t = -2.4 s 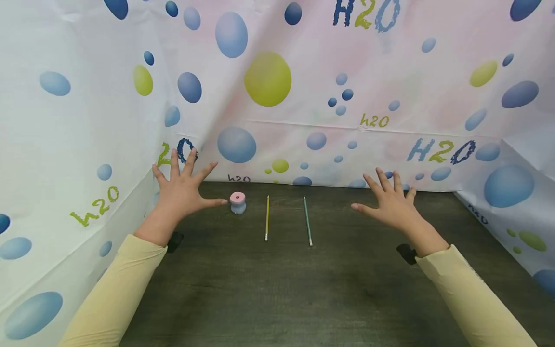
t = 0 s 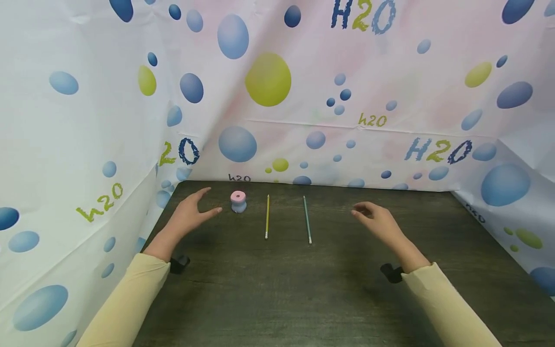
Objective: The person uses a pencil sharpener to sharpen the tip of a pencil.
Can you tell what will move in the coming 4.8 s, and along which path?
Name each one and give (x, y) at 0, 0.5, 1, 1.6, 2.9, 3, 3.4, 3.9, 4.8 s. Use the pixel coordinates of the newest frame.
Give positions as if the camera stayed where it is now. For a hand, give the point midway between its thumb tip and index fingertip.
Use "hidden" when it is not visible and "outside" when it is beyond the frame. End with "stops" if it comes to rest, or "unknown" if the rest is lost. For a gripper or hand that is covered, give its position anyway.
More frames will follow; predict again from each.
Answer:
left hand: (212, 199) (216, 201) (223, 202) (231, 201) (238, 198) stops
right hand: (352, 210) (346, 211) (333, 215) (318, 218) (308, 218) (306, 218) (304, 219) (304, 222) (308, 217)

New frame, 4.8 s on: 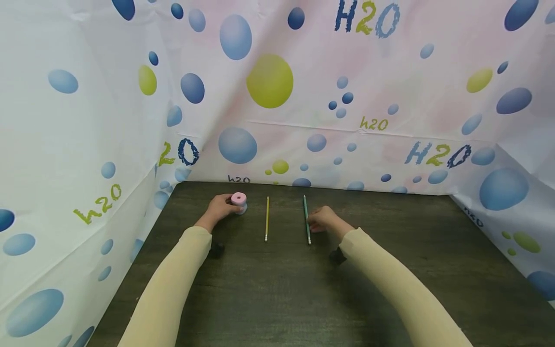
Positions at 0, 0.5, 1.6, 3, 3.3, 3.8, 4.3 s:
pink and blue pencil sharpener: (239, 202) (238, 202) (233, 197) (249, 201) (251, 205) (257, 208) (264, 209)
teal pencil: (307, 220) (308, 217) (312, 214) (328, 212) (328, 214) (321, 218) (317, 220)
left hand: (237, 202) (236, 202) (232, 199) (248, 203) (251, 206) (257, 210) (265, 211)
right hand: (308, 219) (308, 218) (312, 215) (328, 215) (329, 218) (325, 222) (321, 223)

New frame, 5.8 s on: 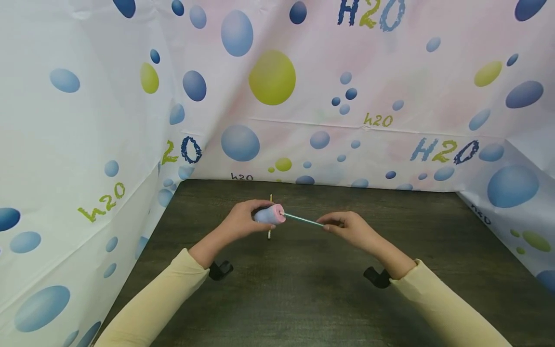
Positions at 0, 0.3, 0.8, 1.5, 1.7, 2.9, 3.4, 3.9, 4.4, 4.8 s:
pink and blue pencil sharpener: (271, 215) (269, 215) (271, 220) (272, 226) (270, 223) (278, 232) (272, 224) (277, 227) (280, 216) (281, 221)
teal pencil: (316, 224) (315, 224) (311, 225) (311, 229) (309, 227) (312, 238) (311, 224) (313, 233) (319, 220) (319, 224)
left hand: (272, 216) (270, 216) (272, 220) (274, 225) (272, 222) (279, 232) (275, 220) (280, 228) (275, 214) (276, 220)
right hand: (321, 226) (320, 225) (317, 226) (314, 229) (309, 230) (306, 240) (310, 225) (312, 237) (318, 223) (318, 231)

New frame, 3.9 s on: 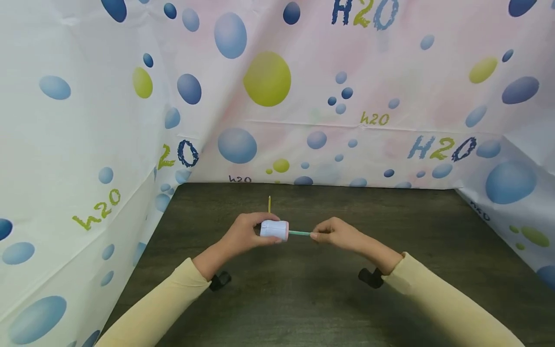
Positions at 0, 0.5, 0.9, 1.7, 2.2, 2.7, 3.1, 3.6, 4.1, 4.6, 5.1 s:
pink and blue pencil sharpener: (275, 229) (278, 218) (279, 223) (275, 222) (274, 228) (274, 222) (273, 227) (275, 220) (275, 223) (275, 228) (271, 221)
teal pencil: (311, 234) (317, 221) (318, 225) (314, 224) (311, 234) (314, 221) (313, 226) (314, 221) (315, 221) (313, 230) (312, 219)
left hand: (278, 231) (273, 216) (274, 222) (271, 224) (268, 228) (270, 223) (269, 227) (268, 218) (272, 224) stops
right hand: (311, 239) (316, 224) (317, 232) (315, 223) (313, 240) (315, 222) (313, 227) (314, 223) (317, 221) (315, 234) (316, 216)

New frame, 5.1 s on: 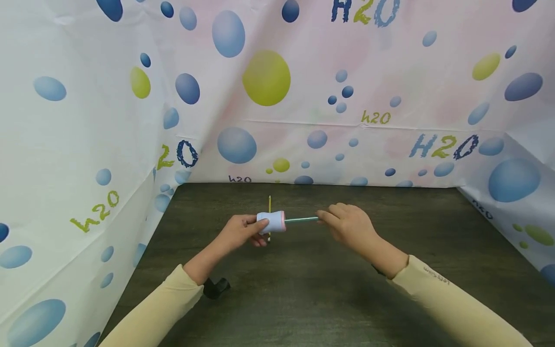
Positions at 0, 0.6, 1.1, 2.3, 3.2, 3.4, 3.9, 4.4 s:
teal pencil: (312, 219) (314, 227) (313, 221) (313, 222) (309, 227) (307, 224) (312, 226) (311, 234)
right hand: (316, 216) (318, 235) (315, 219) (316, 221) (311, 231) (312, 226) (314, 226) (314, 242)

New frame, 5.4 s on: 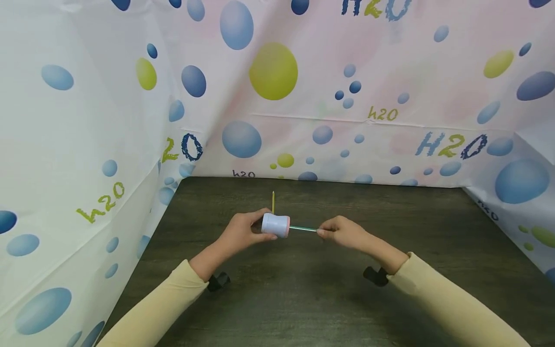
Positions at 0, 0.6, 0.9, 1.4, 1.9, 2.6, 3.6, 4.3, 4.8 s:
teal pencil: (314, 230) (311, 217) (311, 220) (315, 237) (312, 217) (314, 235) (317, 233) (315, 222) (317, 235)
right hand: (318, 240) (316, 214) (316, 218) (319, 244) (317, 219) (320, 244) (319, 243) (319, 221) (319, 241)

